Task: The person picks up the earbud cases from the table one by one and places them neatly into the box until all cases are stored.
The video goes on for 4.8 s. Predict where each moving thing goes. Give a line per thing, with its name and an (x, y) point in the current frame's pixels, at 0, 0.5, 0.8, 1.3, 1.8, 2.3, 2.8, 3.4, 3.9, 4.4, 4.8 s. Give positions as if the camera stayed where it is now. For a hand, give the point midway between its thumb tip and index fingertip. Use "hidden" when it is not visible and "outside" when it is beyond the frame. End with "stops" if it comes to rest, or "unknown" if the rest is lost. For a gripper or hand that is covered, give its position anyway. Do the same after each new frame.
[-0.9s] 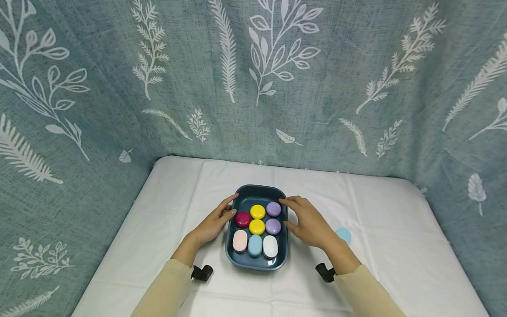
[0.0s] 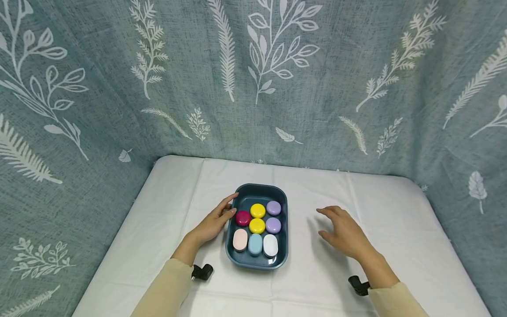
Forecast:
light blue round earbud case: (342, 235) (342, 235) (342, 235) (342, 235) (334, 229) (319, 218) (302, 208) (278, 201) (263, 199) (252, 198) (248, 200)
right hand: (322, 219) (333, 227) (337, 230) (338, 230) (330, 224) (316, 214) (300, 205) (278, 199) (264, 197) (254, 195) (250, 195)

